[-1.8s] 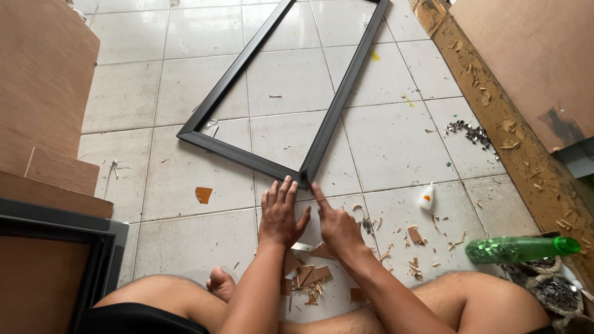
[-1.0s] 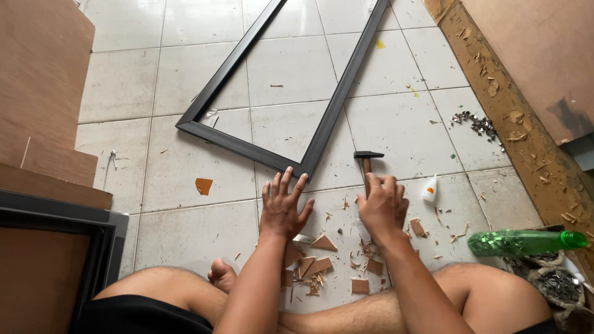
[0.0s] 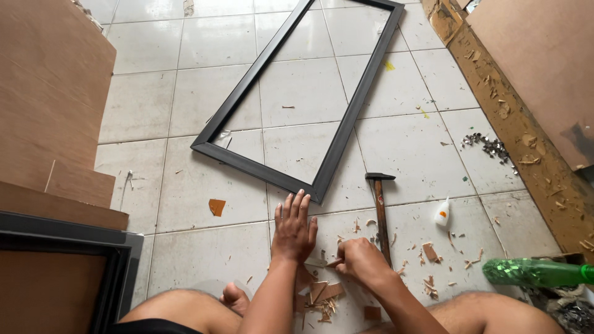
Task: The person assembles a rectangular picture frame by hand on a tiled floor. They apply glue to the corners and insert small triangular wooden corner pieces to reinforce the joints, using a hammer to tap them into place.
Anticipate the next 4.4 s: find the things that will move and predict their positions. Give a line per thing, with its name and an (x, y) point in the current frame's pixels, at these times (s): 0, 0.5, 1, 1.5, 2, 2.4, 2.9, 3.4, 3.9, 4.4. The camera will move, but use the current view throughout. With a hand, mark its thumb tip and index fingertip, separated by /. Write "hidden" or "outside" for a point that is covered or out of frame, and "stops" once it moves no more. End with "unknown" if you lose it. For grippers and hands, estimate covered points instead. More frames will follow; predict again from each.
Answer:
small white glue bottle: (443, 213) (443, 213) (443, 213) (443, 213) (443, 205) (342, 188) (333, 200) (331, 198) (333, 204) (330, 195)
small triangular wooden piece: (335, 263) (319, 190) (315, 188) (321, 189) (318, 189) (300, 186) stops
left hand: (315, 220)/(309, 196) (315, 220)/(305, 193) (315, 222)/(313, 194) (323, 223)/(319, 195) (325, 225)/(323, 196) (324, 223)/(307, 192) stops
right hand: (338, 267)/(341, 263) (322, 195)/(322, 199) (317, 191)/(322, 182) (376, 180)/(381, 180) (434, 206)/(440, 213) (339, 190)/(340, 196) (327, 202)/(330, 201) (327, 200)/(330, 200) (329, 207)/(332, 208) (326, 198)/(330, 200)

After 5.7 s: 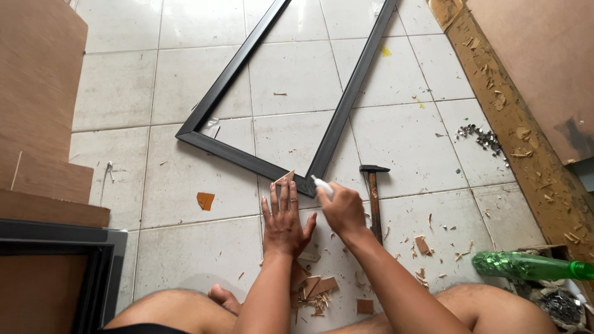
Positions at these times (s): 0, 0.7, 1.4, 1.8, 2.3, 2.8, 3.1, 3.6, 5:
small white glue bottle: (323, 186) (404, 182) stops
small triangular wooden piece: (287, 177) (291, 178) (292, 177) (293, 177) (297, 177) (307, 186) stops
right hand: (320, 190)/(322, 200) (403, 192)/(419, 187) (297, 171)/(298, 166) (298, 171)/(299, 165) (295, 176)/(294, 168) (314, 177)/(316, 164) (315, 179)/(315, 164) (317, 185)/(319, 175) (326, 205)/(312, 185)

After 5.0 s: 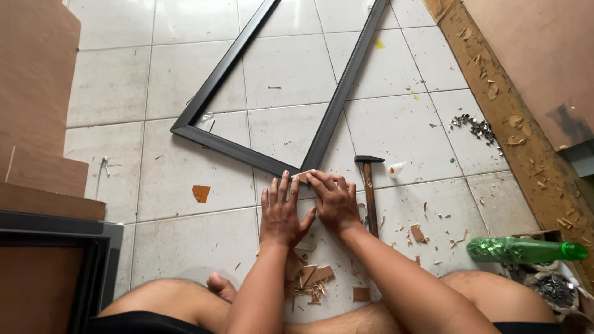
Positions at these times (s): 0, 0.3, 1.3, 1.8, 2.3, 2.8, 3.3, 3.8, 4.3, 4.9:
black rectangular picture frame: (291, 63) (291, 63) (291, 63) (291, 63) (291, 63) (291, 63) (294, 57) (297, 46) (297, 54) (251, 65)
small triangular wooden piece: (303, 177) (304, 177) (303, 178) (303, 177) (306, 176) (305, 175) (306, 172) (308, 170) (399, 159) (389, 89)
left hand: (314, 210)/(296, 178) (314, 212)/(296, 179) (313, 211)/(301, 179) (314, 211)/(302, 179) (311, 199)/(301, 176) (316, 188)/(308, 177) (324, 157)/(303, 137) (300, 106)/(302, 104) (217, 107)/(196, 127) (225, 137)/(212, 140)
right hand: (321, 195)/(306, 175) (320, 196)/(306, 176) (319, 197)/(304, 176) (319, 197)/(306, 176) (323, 193)/(318, 171) (325, 186)/(327, 164) (331, 179)/(333, 160) (307, 132)/(311, 129) (389, 132)/(366, 120) (401, 96)/(344, 87)

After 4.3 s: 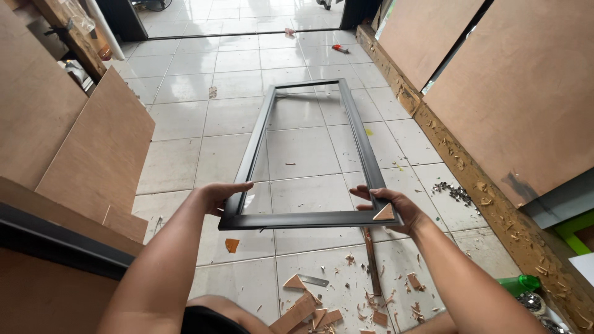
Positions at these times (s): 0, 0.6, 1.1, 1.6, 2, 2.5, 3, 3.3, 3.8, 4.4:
black rectangular picture frame: (309, 144) (276, 151) (269, 144) (269, 149) (267, 152) (263, 149) (265, 149) (263, 149) (265, 148) (267, 152)
small triangular wooden piece: (385, 213) (374, 166) (372, 138) (370, 151) (372, 160) stops
left hand: (257, 179)/(237, 194) (258, 200)/(248, 203) (271, 190)/(278, 201) (278, 201)/(283, 210) (280, 208)/(285, 217) (292, 209)/(287, 206) (300, 208)/(291, 199) (302, 212)/(299, 205) (306, 223)/(292, 210) (306, 240)/(299, 223)
right hand: (374, 193)/(358, 186) (381, 170)/(342, 165) (336, 196)/(336, 192) (288, 277)/(274, 254) (337, 219)/(331, 227) (322, 219)/(322, 228) (310, 243)/(326, 238) (303, 252)/(303, 269) (338, 225)/(337, 226) (329, 225)/(325, 239)

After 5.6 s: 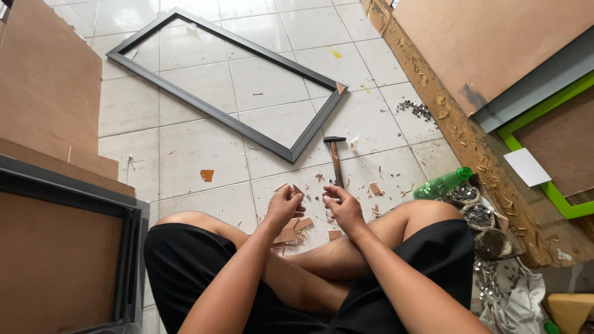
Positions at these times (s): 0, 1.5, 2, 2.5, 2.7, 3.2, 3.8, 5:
hammer with wooden handle: (336, 163) (336, 163) (336, 163) (336, 163) (336, 163) (336, 163) (336, 163) (304, 155)
tiny metal nail: hidden hidden hidden (324, 173) (310, 157) (289, 150) (290, 150) hidden
left hand: (302, 196)/(297, 199) (283, 173)/(277, 167) (303, 182)/(292, 163) stops
right hand: (325, 198)/(324, 188) (303, 177)/(304, 183) (329, 174)/(328, 172) (326, 175)/(326, 173) (311, 158)/(311, 157) (294, 152)/(288, 149) (292, 151)/(290, 131) (308, 169)/(306, 150)

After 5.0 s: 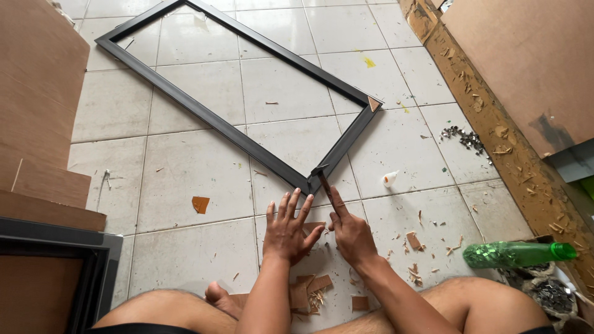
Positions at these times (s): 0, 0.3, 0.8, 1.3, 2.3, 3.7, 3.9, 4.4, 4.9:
hammer with wooden handle: (330, 197) (329, 197) (329, 202) (328, 199) (326, 205) (365, 200) stops
tiny metal nail: hidden hidden hidden hidden hidden (328, 217) (321, 193) (306, 183) (310, 186)
right hand: (333, 215)/(331, 188) (332, 216)/(327, 190) (329, 217)/(326, 191) (328, 216)/(324, 188) (327, 220)/(323, 192) (328, 221)/(328, 217) (323, 199)/(322, 192) (316, 186)/(304, 181) (312, 189)/(311, 167)

